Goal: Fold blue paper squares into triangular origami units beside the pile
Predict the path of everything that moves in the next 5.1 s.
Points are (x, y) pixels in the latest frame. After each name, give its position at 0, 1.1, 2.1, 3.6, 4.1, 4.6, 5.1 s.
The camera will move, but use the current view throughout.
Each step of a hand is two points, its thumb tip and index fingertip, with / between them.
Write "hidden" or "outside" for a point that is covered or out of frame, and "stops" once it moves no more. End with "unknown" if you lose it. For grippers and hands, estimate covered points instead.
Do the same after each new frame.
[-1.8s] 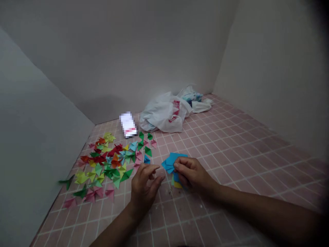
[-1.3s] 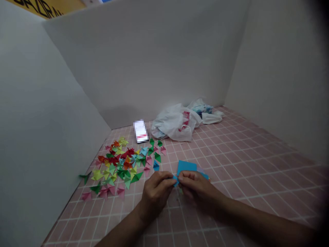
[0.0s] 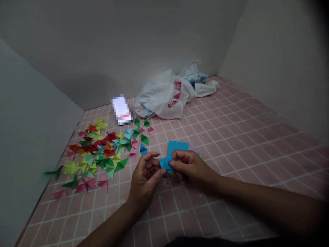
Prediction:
small folded blue origami paper: (167, 164) (165, 167) (164, 168) (168, 178) (168, 182) (166, 167) (164, 169)
left hand: (165, 169)/(158, 155) (164, 170)/(157, 162) (163, 174)/(161, 161) (168, 181)/(160, 190) (167, 185)/(161, 195) (156, 165)/(156, 158) (158, 169)/(164, 170)
right hand: (167, 162)/(175, 167) (164, 168)/(174, 173) (163, 172)/(174, 178) (165, 181)/(176, 190) (164, 186)/(178, 195) (167, 169)/(173, 173) (169, 163)/(171, 170)

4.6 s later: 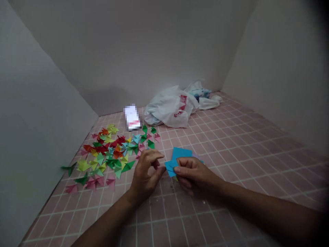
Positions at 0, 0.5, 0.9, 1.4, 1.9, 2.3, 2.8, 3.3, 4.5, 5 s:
left hand: (163, 165)/(163, 158) (164, 169)/(170, 169) (166, 165)/(165, 167) (168, 165)/(165, 171) (169, 165)/(165, 172) (170, 167)/(168, 172) (171, 168)/(167, 173) (173, 169)/(169, 175) (169, 165)/(168, 172) (165, 163)/(165, 168)
right hand: (173, 168)/(178, 174) (175, 163)/(176, 171) (170, 168)/(176, 171) (170, 167)/(175, 169) (169, 170)/(175, 171) (170, 166)/(174, 169) (170, 168)/(174, 171) (170, 169)/(176, 172) (171, 165)/(177, 170) (173, 163)/(179, 169)

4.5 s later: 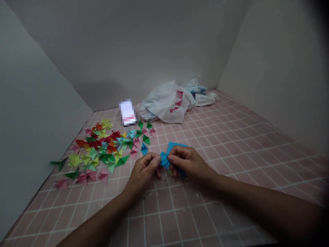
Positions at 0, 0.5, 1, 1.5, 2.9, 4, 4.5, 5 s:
right hand: (164, 157)/(171, 163) (166, 155)/(173, 162) (164, 157)/(168, 163) (164, 161)/(169, 161) (169, 163)/(167, 167) (172, 163)/(167, 169) (167, 162)/(169, 162) (170, 160)/(169, 165)

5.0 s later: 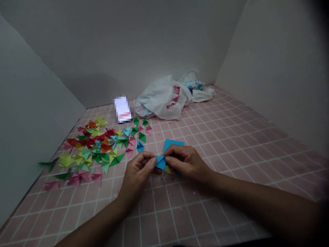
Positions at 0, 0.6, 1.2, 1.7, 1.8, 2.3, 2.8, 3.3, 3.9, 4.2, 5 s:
small folded blue origami paper: (161, 163) (160, 164) (160, 164) (161, 166) (161, 166) (160, 162) (161, 162) (160, 165) (163, 167) stops
left hand: (158, 158)/(157, 160) (157, 158)/(155, 162) (158, 159)/(155, 162) (160, 160)/(158, 164) (159, 160)/(158, 165) (163, 163)/(161, 161) (160, 162)/(160, 157) (158, 161)/(158, 161) (160, 163)/(161, 161) (161, 164)/(161, 164) (164, 166)/(161, 165)
right hand: (166, 159)/(166, 164) (164, 161)/(165, 163) (162, 155)/(166, 164) (160, 160)/(165, 166) (161, 161)/(166, 167) (163, 157)/(169, 165) (162, 157)/(169, 165) (161, 161)/(167, 168) (164, 161)/(168, 168) (166, 162)/(171, 171) (167, 164)/(171, 173)

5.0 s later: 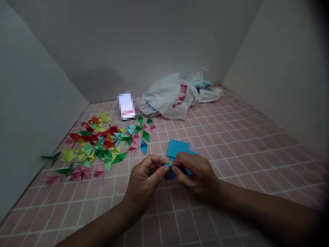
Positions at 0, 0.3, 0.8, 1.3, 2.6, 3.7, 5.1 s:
small folded blue origami paper: (170, 171) (170, 172) (168, 164) (166, 166) (167, 166) (169, 168) (168, 173)
left hand: (170, 168)/(167, 166) (169, 168)/(167, 169) (169, 169)/(167, 159) (166, 165)/(166, 159) (167, 166)/(165, 162) (167, 166)/(164, 159) (166, 169)/(165, 159)
right hand: (174, 166)/(178, 176) (174, 167)/(179, 178) (173, 161)/(179, 170) (170, 162)/(174, 170) (170, 161)/(173, 169) (167, 162)/(167, 161) (168, 168)/(173, 170)

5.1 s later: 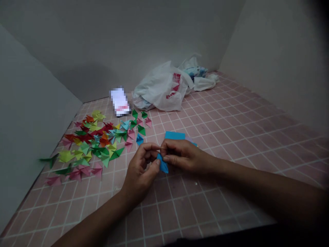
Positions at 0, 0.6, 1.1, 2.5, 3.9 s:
small folded blue origami paper: (162, 163) (162, 162) (158, 156) (159, 151) (162, 155)
left hand: (160, 160)/(159, 150) (160, 159)/(158, 150) (157, 153)/(154, 144) (156, 151)/(154, 157) (160, 154)/(157, 153)
right hand: (162, 159)/(168, 160) (161, 158)/(164, 153) (159, 156)/(163, 154) (159, 151)/(166, 154) (161, 157)/(165, 154)

